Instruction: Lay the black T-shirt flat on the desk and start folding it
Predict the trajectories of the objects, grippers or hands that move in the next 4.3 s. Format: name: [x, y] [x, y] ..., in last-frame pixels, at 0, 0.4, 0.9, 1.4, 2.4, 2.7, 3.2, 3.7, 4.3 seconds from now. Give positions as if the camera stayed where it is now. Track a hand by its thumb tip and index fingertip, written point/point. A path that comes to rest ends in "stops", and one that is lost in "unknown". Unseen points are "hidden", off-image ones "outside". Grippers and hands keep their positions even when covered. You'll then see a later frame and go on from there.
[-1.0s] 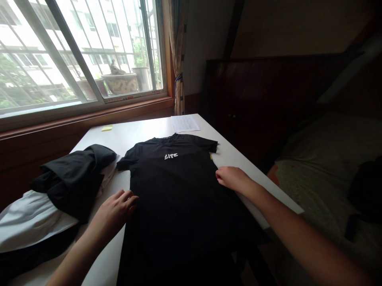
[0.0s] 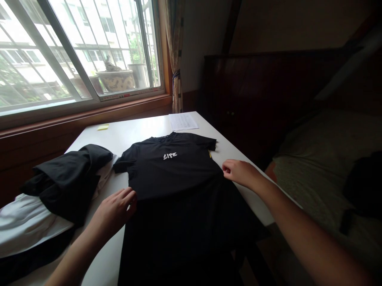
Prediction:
left hand: [132, 200]/[134, 202] [136, 201]/[138, 204] [136, 200]/[138, 202] [141, 200]/[142, 202] [143, 184]/[135, 172] [143, 185]/[134, 173] [142, 186]/[134, 179] stops
right hand: [227, 172]/[227, 173] [226, 178]/[226, 179] [235, 186]/[235, 188] [240, 188]/[240, 190] [215, 170]/[215, 171] [220, 167]/[220, 168] [223, 166]/[223, 167] [223, 166]/[223, 167] [236, 185]/[234, 185]

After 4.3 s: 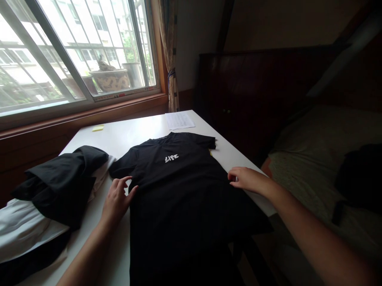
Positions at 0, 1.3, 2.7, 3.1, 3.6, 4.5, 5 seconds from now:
black T-shirt with white logo: [181, 198] [186, 199] [189, 202] stops
left hand: [136, 187]/[132, 179] [158, 211]/[159, 218] [173, 219]/[177, 223] [175, 222]/[177, 227] [172, 226]/[174, 231] [173, 222]/[175, 229] [177, 223]/[181, 223]
right hand: [232, 182]/[230, 182] [231, 200]/[228, 199] [247, 184]/[246, 187] [252, 185]/[253, 188] [264, 197]/[263, 199] [255, 188]/[252, 191] [260, 186]/[260, 187]

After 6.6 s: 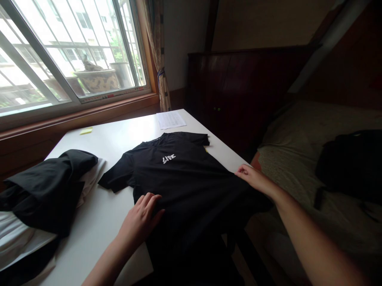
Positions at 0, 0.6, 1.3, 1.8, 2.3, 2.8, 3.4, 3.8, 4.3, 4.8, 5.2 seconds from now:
black T-shirt with white logo: [185, 198] [184, 198] [186, 197] [185, 197] [185, 196] [188, 197] [187, 196] [185, 196] [181, 198] [177, 199] [175, 198]
left hand: [161, 210]/[161, 200] [155, 245]/[154, 224] [161, 259]/[158, 274] [149, 231]/[155, 227] [147, 222]/[152, 228] [133, 202]/[134, 195] [115, 185]/[116, 183] [110, 187]/[113, 181] [92, 187]/[94, 185] [89, 188]/[91, 183] [111, 184]/[103, 176]
right hand: [235, 172]/[238, 174] [257, 193]/[249, 184] [256, 189]/[246, 182] [226, 170]/[227, 171] [231, 164]/[230, 165] [232, 164]/[229, 163] [226, 161]/[225, 163] [223, 156]/[221, 156] [200, 172]/[196, 162] [198, 175]/[194, 167] [207, 162]/[205, 156]

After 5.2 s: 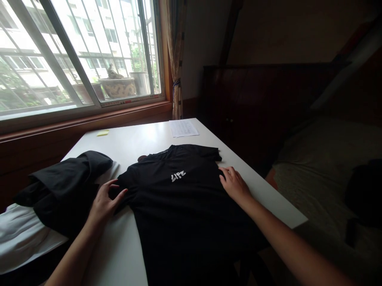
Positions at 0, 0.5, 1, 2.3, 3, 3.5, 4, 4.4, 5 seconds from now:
black T-shirt with white logo: [187, 213] [177, 224] [176, 223] [179, 210] [178, 203] stops
left hand: [124, 190]/[116, 181] [103, 193]/[106, 185] [122, 180]/[125, 176] [148, 160]/[148, 159] [150, 155]/[149, 157] [150, 154]/[149, 156] [150, 154]/[149, 156] [151, 154]/[151, 154] [159, 170]/[159, 161]
right hand: [222, 176]/[219, 169] [225, 199]/[217, 190] [202, 167]/[200, 167] [182, 154]/[181, 150] [183, 150]/[183, 150] [202, 153]/[207, 154] [213, 151]/[215, 152] [212, 147]/[211, 148] [175, 161]/[174, 153]

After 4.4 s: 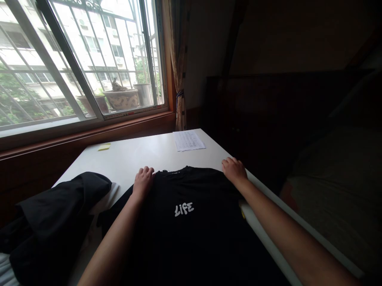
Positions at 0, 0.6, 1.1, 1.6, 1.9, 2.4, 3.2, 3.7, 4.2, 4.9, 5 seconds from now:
left hand: [155, 174]/[154, 173] [163, 194]/[163, 181] [119, 203]/[118, 196] [112, 197]/[120, 190] [140, 198]/[143, 190] [142, 189]/[139, 180] [125, 181]/[126, 184] [139, 180]/[143, 177] [158, 176]/[164, 173] [155, 172]/[159, 169] [156, 172]/[158, 168]
right hand: [223, 165]/[222, 166] [181, 182]/[180, 171] [186, 180]/[184, 170] unknown

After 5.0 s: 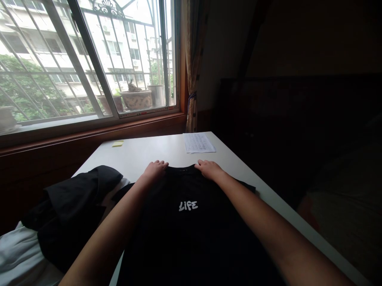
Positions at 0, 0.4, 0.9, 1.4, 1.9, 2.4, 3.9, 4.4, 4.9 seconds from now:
left hand: [164, 172]/[167, 168] [170, 176]/[171, 171] [174, 178]/[170, 169] stops
right hand: [203, 170]/[195, 168] [201, 171]/[199, 168] [196, 177]/[196, 168] [216, 178]/[215, 170] [240, 183]/[248, 187] [241, 177]/[243, 172] [255, 192]/[255, 178] [235, 222]/[235, 218] [248, 219]/[239, 216]

